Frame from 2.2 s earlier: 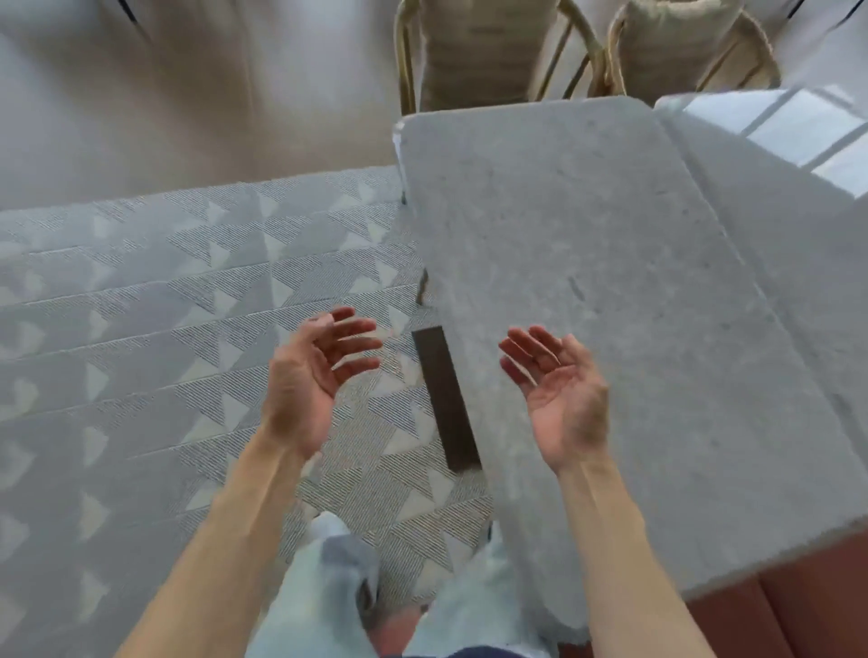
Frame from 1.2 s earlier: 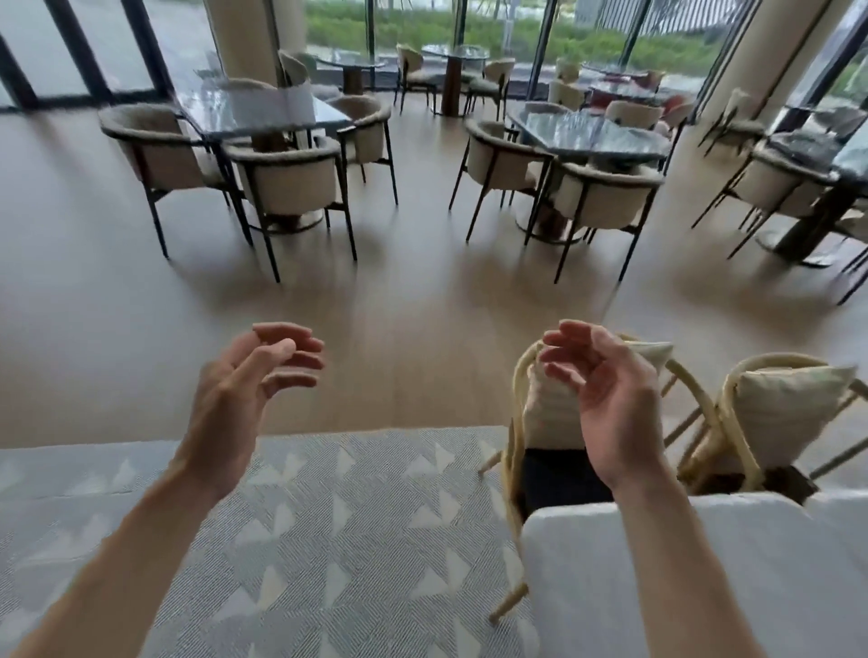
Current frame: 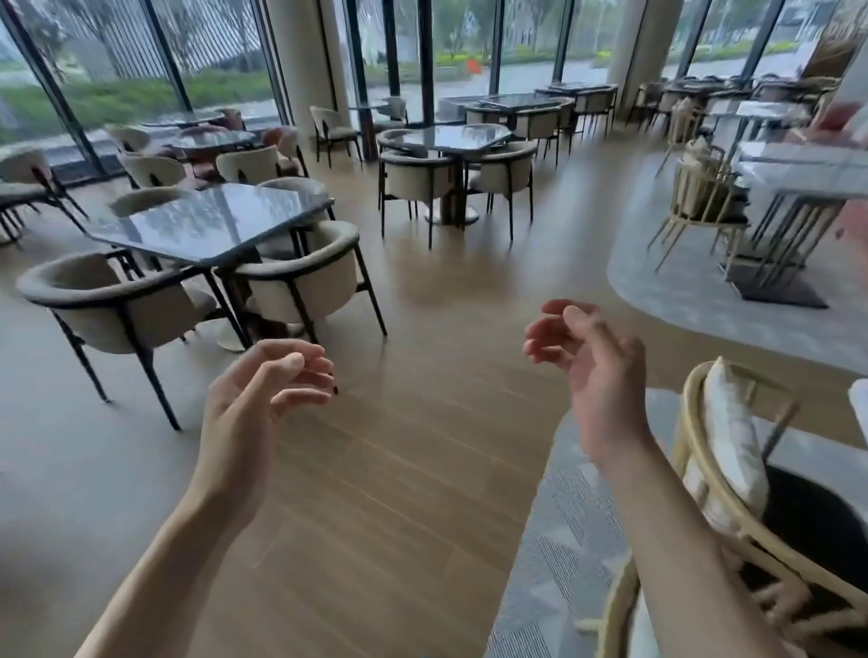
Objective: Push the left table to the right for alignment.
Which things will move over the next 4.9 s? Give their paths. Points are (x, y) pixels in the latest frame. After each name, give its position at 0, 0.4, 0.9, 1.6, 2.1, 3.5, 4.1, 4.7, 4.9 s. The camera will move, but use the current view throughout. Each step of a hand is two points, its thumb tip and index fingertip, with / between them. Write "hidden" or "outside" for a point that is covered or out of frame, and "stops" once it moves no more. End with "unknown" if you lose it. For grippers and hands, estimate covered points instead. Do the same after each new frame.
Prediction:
left hand: (296, 359)/(326, 355) (349, 184)/(365, 182) (460, 126)/(467, 125) (606, 83)/(613, 82) (707, 81)/(713, 81) (800, 147)/(802, 150) (792, 185)/(783, 184) stops
right hand: (567, 311)/(539, 309) (503, 163)/(486, 166) (544, 124)/(533, 125) (667, 81)/(657, 85) (752, 84)/(742, 85) (840, 134)/(836, 137) (806, 185)/(810, 184) stops

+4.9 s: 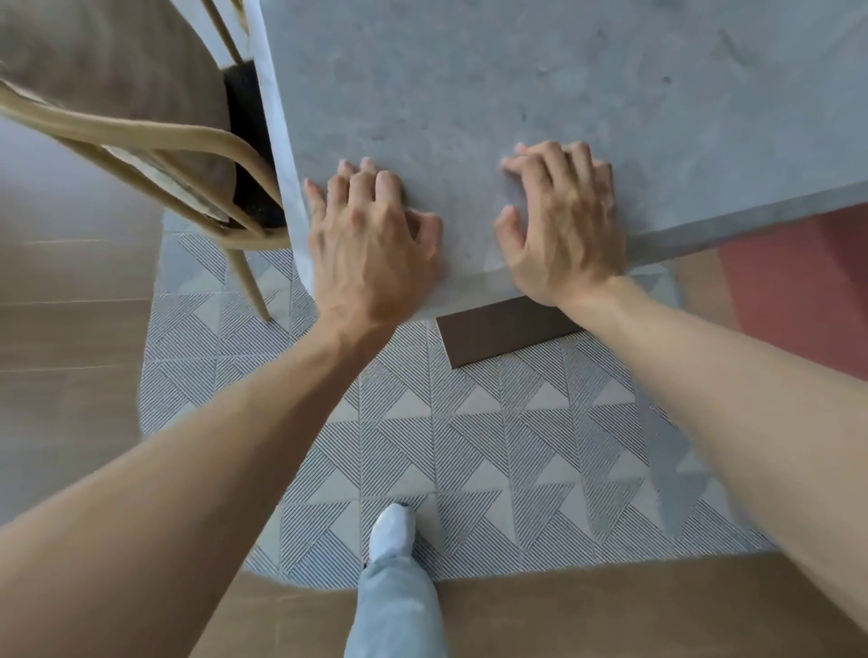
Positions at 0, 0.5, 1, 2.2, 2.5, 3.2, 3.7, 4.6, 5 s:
gray marble-top table: (583, 61) (587, 39) (575, 19) (584, 16) (593, 26) (606, 45) stops
left hand: (406, 213)/(375, 194) (402, 192)/(379, 188) (379, 120)/(369, 119) (349, 67)/(347, 57) (343, 69)/(345, 64) outside unknown
right hand: (506, 208)/(512, 170) (499, 193)/(506, 161) (475, 137)/(489, 116) (443, 90)/(462, 81) (446, 93)/(464, 83) unknown

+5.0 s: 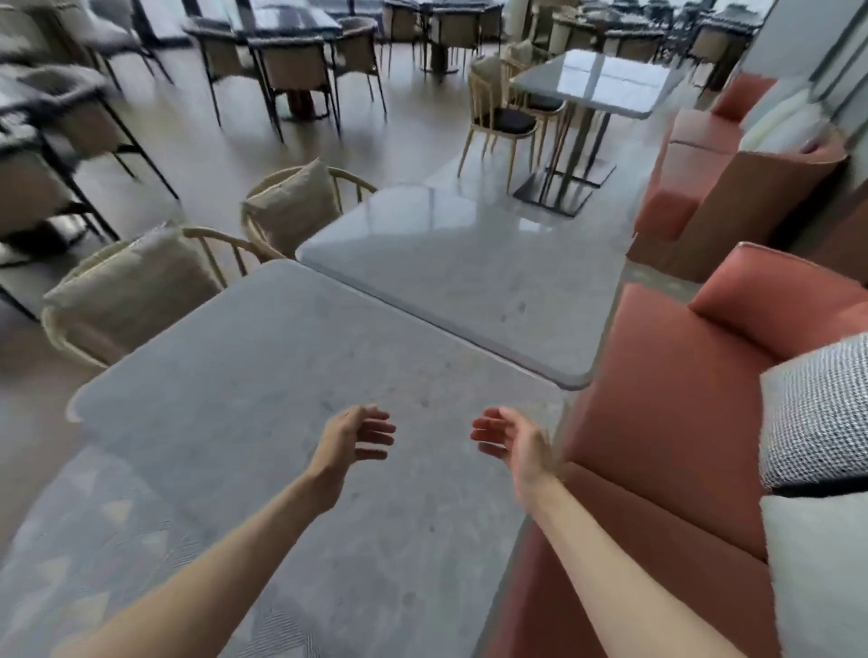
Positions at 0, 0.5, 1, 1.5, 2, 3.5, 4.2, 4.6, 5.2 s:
gray marble-top table: (323, 427) (323, 427) (323, 427) (323, 427) (335, 425) (356, 432) (355, 417) stops
left hand: (374, 413)/(392, 423) (283, 470)/(304, 475) (381, 505)/(397, 501) (431, 541)/(444, 532) (491, 569)/(517, 564) (495, 576)/(498, 558) (438, 539)/(450, 536) (369, 576)/(378, 574) outside
right hand: (503, 414)/(484, 418) (382, 420)/(372, 430) (441, 445)/(440, 450) (531, 466)/(528, 474) (527, 448)/(518, 471) (543, 460)/(532, 480) (491, 441)/(495, 452) (441, 470)/(437, 474) (347, 546)/(370, 547)

